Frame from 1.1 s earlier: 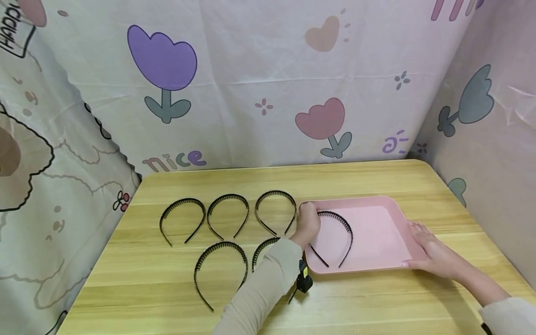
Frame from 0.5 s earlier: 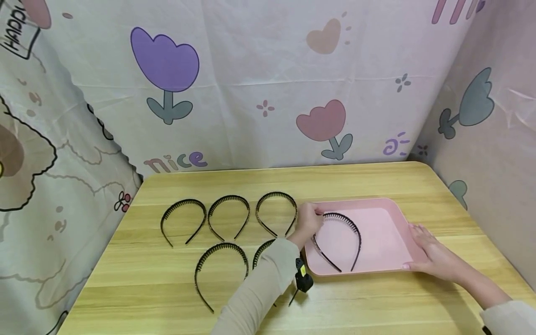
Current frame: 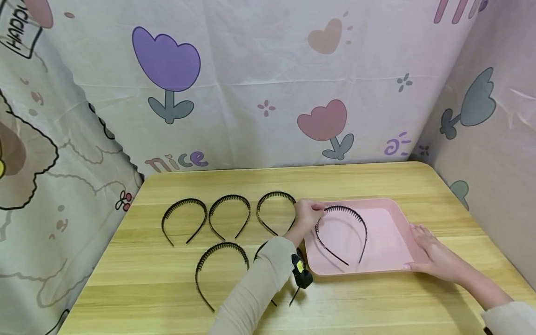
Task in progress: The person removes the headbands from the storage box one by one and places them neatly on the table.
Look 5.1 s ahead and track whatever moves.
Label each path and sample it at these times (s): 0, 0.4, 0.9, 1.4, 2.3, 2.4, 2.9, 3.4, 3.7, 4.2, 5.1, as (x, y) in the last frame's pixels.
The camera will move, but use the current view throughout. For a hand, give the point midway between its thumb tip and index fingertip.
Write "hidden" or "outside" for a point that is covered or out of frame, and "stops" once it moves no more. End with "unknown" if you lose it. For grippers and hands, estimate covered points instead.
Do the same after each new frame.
black toothed headband: (342, 233) (339, 229) (332, 226) (322, 225) (296, 227) (293, 227) (280, 230) (264, 233) (255, 234) (242, 241) (214, 251)
left hand: (321, 212) (319, 207) (311, 204) (301, 204) (277, 205) (275, 205) (262, 206) (246, 211) (237, 212) (224, 218) (196, 229)

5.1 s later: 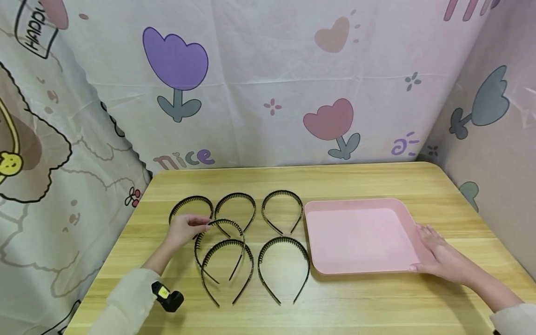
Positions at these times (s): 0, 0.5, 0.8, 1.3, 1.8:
black toothed headband: (219, 248) (205, 253) (194, 258) (178, 264) (172, 272)
left hand: (202, 225) (189, 230) (178, 236) (162, 243) (158, 251)

